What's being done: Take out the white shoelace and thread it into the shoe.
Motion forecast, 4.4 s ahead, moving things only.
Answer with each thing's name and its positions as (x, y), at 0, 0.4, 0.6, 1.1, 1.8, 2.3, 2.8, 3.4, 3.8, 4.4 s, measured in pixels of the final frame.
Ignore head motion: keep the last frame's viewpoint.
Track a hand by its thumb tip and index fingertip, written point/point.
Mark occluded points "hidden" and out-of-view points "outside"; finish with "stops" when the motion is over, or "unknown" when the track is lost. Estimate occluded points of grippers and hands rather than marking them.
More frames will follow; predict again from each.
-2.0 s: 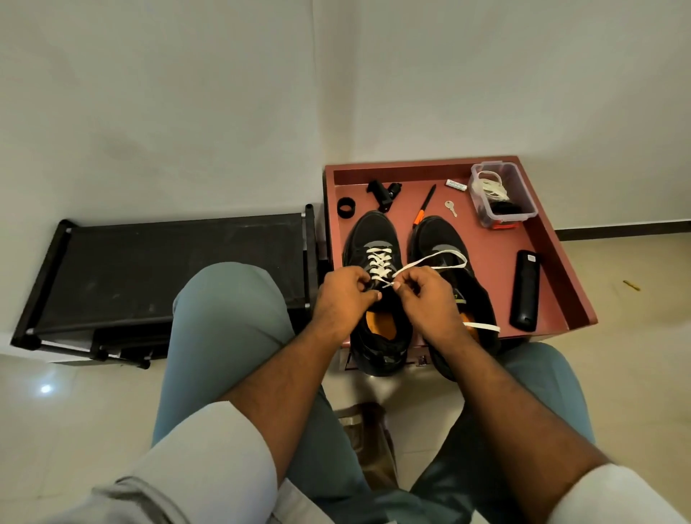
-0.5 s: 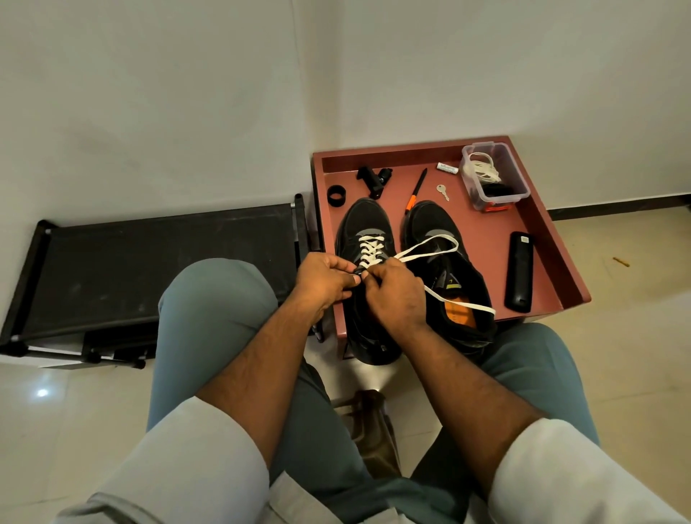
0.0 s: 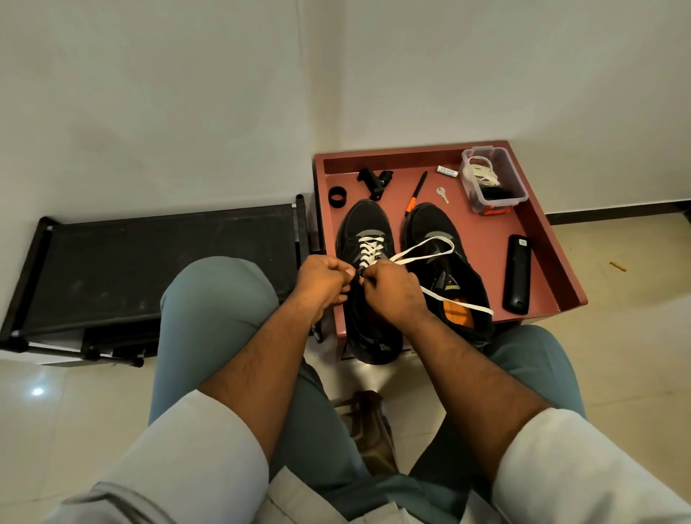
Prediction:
left hand: (349, 273)/(356, 271) (349, 272)/(357, 277) (352, 275)/(359, 280) (348, 270)/(354, 269) (357, 282)/(353, 286) (316, 226)/(300, 204) (304, 204)/(292, 196) (364, 282)/(363, 298) (362, 270)/(364, 274) (345, 265)/(342, 270)
right hand: (364, 277)/(364, 286) (363, 278)/(370, 294) (365, 280)/(366, 292) (364, 283)/(359, 280) (395, 302)/(395, 296) (394, 287)/(393, 292) (398, 266)/(393, 269) (393, 265)/(391, 270) (385, 277)/(385, 271) (404, 269)/(397, 275)

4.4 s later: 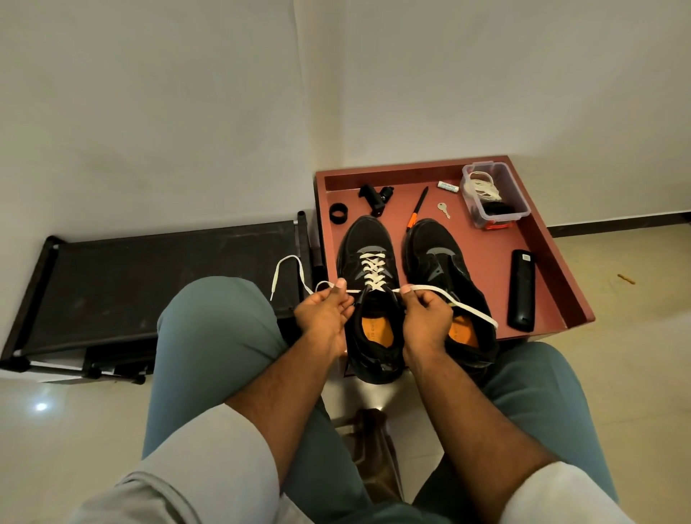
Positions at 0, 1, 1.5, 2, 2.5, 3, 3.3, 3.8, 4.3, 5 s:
white shoelace: (375, 279) (393, 274) (409, 225) (413, 223) (402, 213) (390, 197) (404, 251) (386, 251) (375, 262) (389, 258)
left hand: (346, 283)/(343, 288) (410, 94)/(400, 83) outside outside outside outside (394, 269)/(405, 269) (380, 226)/(389, 229) (384, 223)/(376, 224) (392, 250)/(393, 230)
right hand: (406, 287)/(398, 293) (447, 70)/(428, 65) outside outside outside (384, 209)/(370, 210) (403, 218)/(391, 219) (387, 202)/(368, 199) (380, 227)/(374, 169) (392, 228)/(377, 229)

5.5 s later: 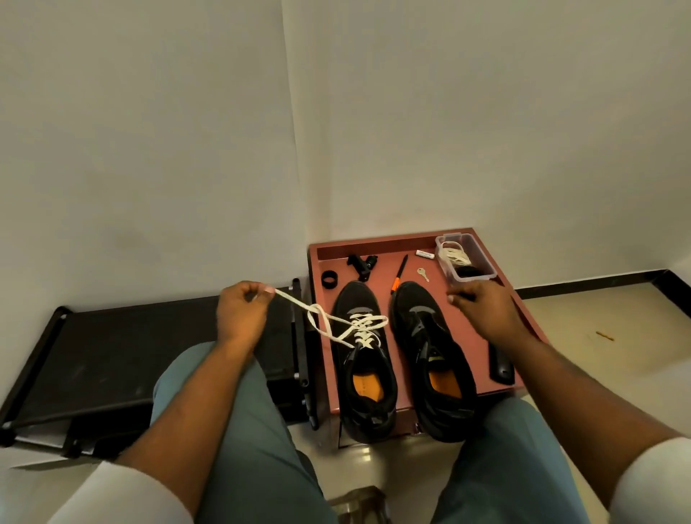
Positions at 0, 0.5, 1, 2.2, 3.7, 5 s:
white shoelace: (352, 326) (348, 331) (361, 322) (365, 335) (362, 335) (379, 286)
left hand: (270, 283)/(270, 287) (302, 342)/(304, 308) (321, 338)/(321, 341) (355, 343)/(350, 348) (327, 317)/(326, 317) (391, 112)/(399, 119)
right hand: (452, 298)/(448, 290) (383, 322)/(376, 304) (469, 291)/(461, 283) (388, 339)/(379, 356) (392, 330)/(399, 326) (413, 135)/(434, 81)

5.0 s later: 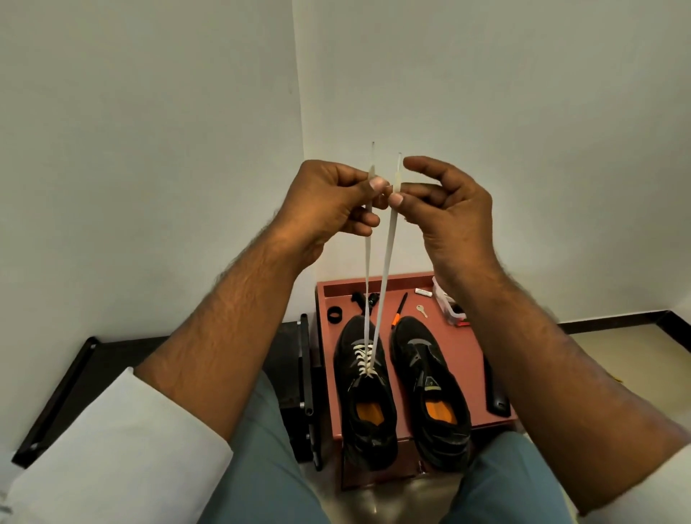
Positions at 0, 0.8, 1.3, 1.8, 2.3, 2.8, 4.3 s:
white shoelace: (371, 308) (376, 282) (367, 348) (367, 354) (365, 362) stops
left hand: (378, 181)/(384, 184) (395, 163)/(393, 156) (356, 341)/(356, 314) (362, 361)/(370, 342) (330, 363)/(325, 372) (360, 341)/(364, 350) (362, 341)/(357, 344)
right hand: (393, 196)/(407, 160) (366, 324)/(357, 322) (372, 346)/(364, 350) (377, 350)/(374, 343) (402, 365)/(401, 368) (382, 345)/(376, 351) (366, 360)/(367, 354)

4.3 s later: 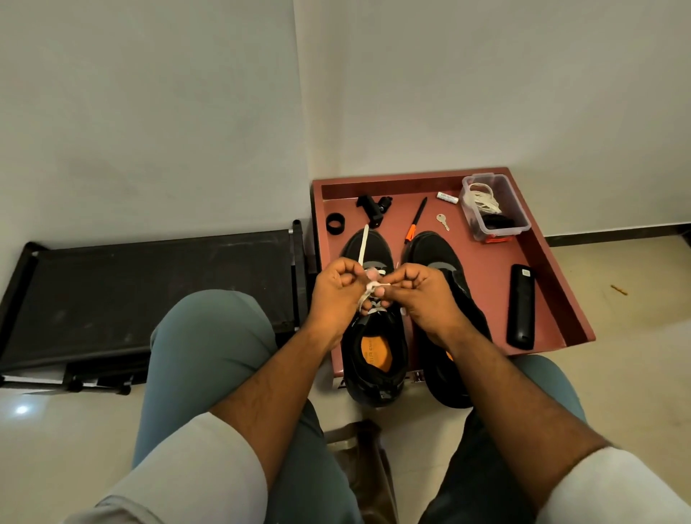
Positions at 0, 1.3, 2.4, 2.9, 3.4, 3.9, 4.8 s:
white shoelace: (484, 201) (484, 201) (484, 201) (484, 201) (484, 201) (488, 194) (493, 158)
left hand: (374, 270)/(367, 272) (369, 270)/(372, 276) (334, 305)/(337, 320) (304, 303)/(309, 306) (386, 278)/(366, 244) (434, 261)/(446, 237) (464, 241)/(463, 212)
right hand: (378, 293)/(380, 286) (383, 290)/(386, 293) (417, 294)/(431, 292) (428, 297)/(441, 294) (462, 287)/(463, 287) (495, 211)/(490, 206) (499, 165)/(501, 170)

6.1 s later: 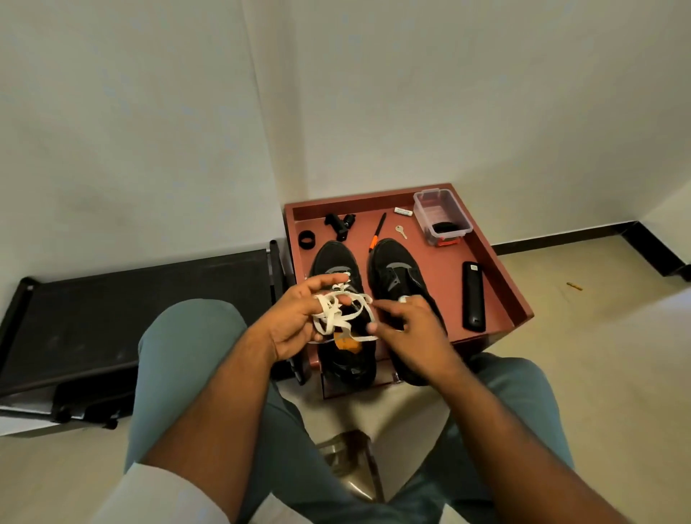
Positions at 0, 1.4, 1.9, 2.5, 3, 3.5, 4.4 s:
white shoelace: (340, 313) (370, 312) (308, 299) (326, 288) (315, 273) (315, 278) (318, 289)
left hand: (339, 307)/(349, 281) (329, 280)/(315, 249) (391, 320)/(392, 319) (318, 239)/(308, 236) (396, 281)/(404, 274) (379, 258)/(370, 251) (382, 259)/(377, 247)
right hand: (367, 324)/(369, 297) (421, 302)/(415, 303) (395, 317)/(396, 319) (425, 264)/(416, 268) (390, 267)/(393, 286) (408, 268)/(403, 263) (395, 276)/(394, 266)

